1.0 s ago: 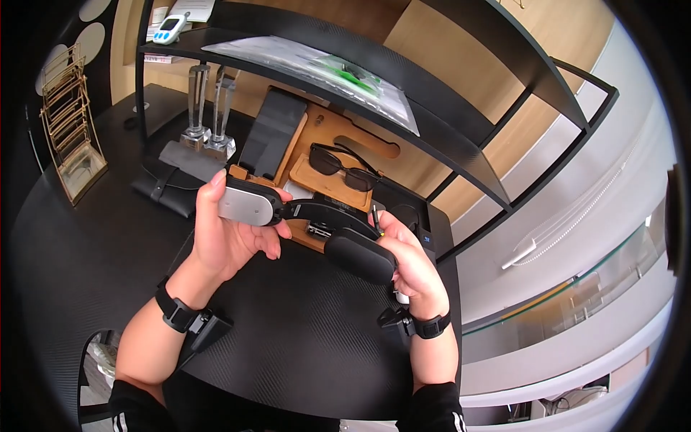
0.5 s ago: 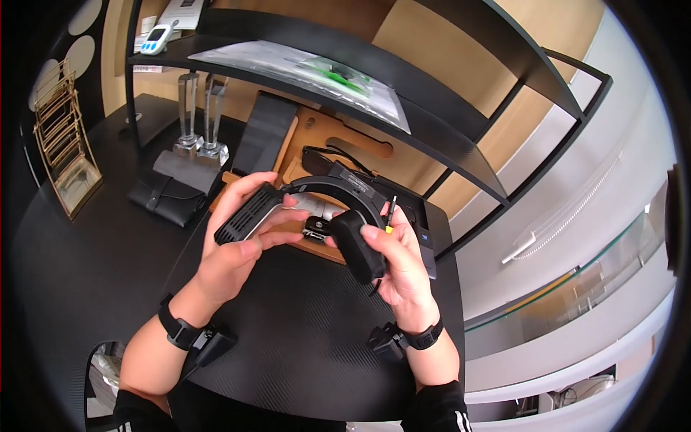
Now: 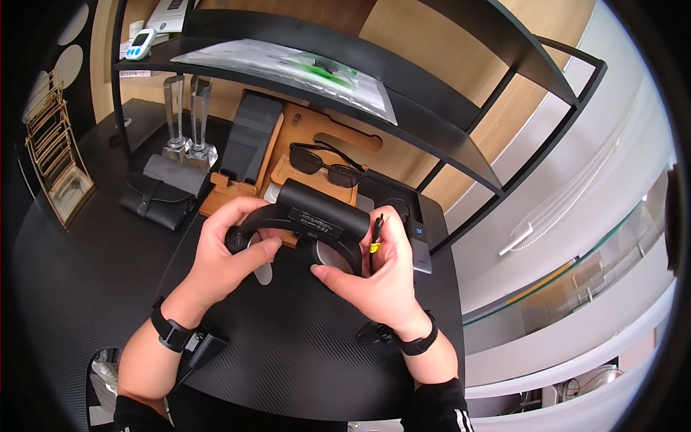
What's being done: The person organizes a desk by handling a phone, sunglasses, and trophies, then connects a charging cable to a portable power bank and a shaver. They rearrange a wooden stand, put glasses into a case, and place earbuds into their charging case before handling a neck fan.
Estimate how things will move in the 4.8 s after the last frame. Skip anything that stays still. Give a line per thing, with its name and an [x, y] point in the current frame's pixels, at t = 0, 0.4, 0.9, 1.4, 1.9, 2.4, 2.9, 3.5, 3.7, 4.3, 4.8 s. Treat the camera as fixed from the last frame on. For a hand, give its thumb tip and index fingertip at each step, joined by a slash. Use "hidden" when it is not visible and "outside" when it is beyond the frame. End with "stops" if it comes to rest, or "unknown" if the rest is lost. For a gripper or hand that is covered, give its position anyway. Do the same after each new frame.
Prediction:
black neck fan: [308, 225] [313, 213] [190, 232] [211, 294] [273, 260] [284, 184] [289, 168] [291, 186] [291, 186] [282, 164] [293, 173]
short black charging cable with yellow tag: [375, 243] [371, 237] [334, 282] [328, 291] [314, 295] [361, 271] [362, 289] [357, 287] stops
left hand: [275, 243]/[272, 203] [256, 213]/[273, 213] [236, 216]/[243, 251] [239, 214]/[242, 264] [237, 205]/[252, 240] [220, 199]/[254, 231] [268, 237]/[263, 238] [260, 249]/[257, 243] [258, 248]/[258, 241] [239, 216]/[264, 201] [237, 208]/[278, 206]
right hand: [318, 272]/[361, 238] [317, 265]/[357, 233] [300, 302]/[288, 264] [302, 293]/[287, 284] [287, 341]/[271, 282] [309, 300]/[306, 255] [412, 194]/[380, 232] [409, 197]/[380, 246] [408, 197]/[379, 244] [395, 198]/[363, 231] [402, 211]/[349, 234]

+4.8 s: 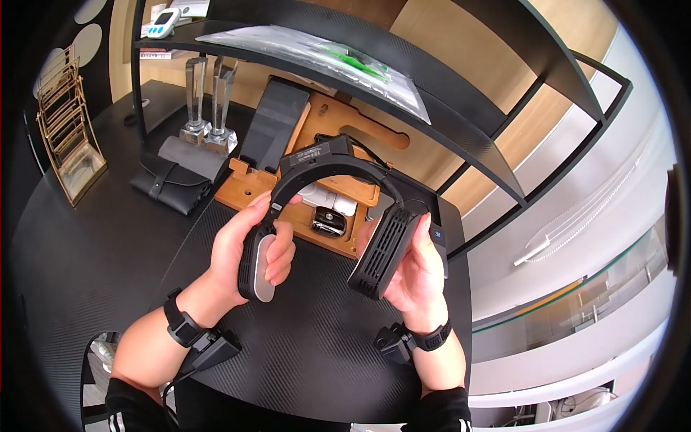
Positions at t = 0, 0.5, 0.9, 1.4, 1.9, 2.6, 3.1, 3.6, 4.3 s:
black neck fan: [321, 164] [310, 152] [314, 162] [314, 175] [310, 178] [296, 222] [309, 227] [338, 254] [347, 245]
short black charging cable with yellow tag: [376, 286] [377, 285] [405, 232] [393, 243] [368, 242] [340, 284] [331, 292] [346, 288] [368, 281]
left hand: [258, 197]/[302, 197] [238, 195]/[262, 156] [264, 230]/[267, 163] [278, 205]/[282, 183] [266, 199]/[265, 164] [316, 261]/[262, 151] [317, 274]/[274, 160] [323, 312]/[351, 228] [314, 262]/[320, 222]
right hand: [432, 214]/[375, 233] [429, 221]/[367, 220] [397, 245]/[360, 203] [349, 255]/[339, 217] [333, 242]/[324, 236] [322, 253]/[319, 277] [309, 267]/[302, 281] [330, 241]/[313, 233] [364, 233]/[371, 215]

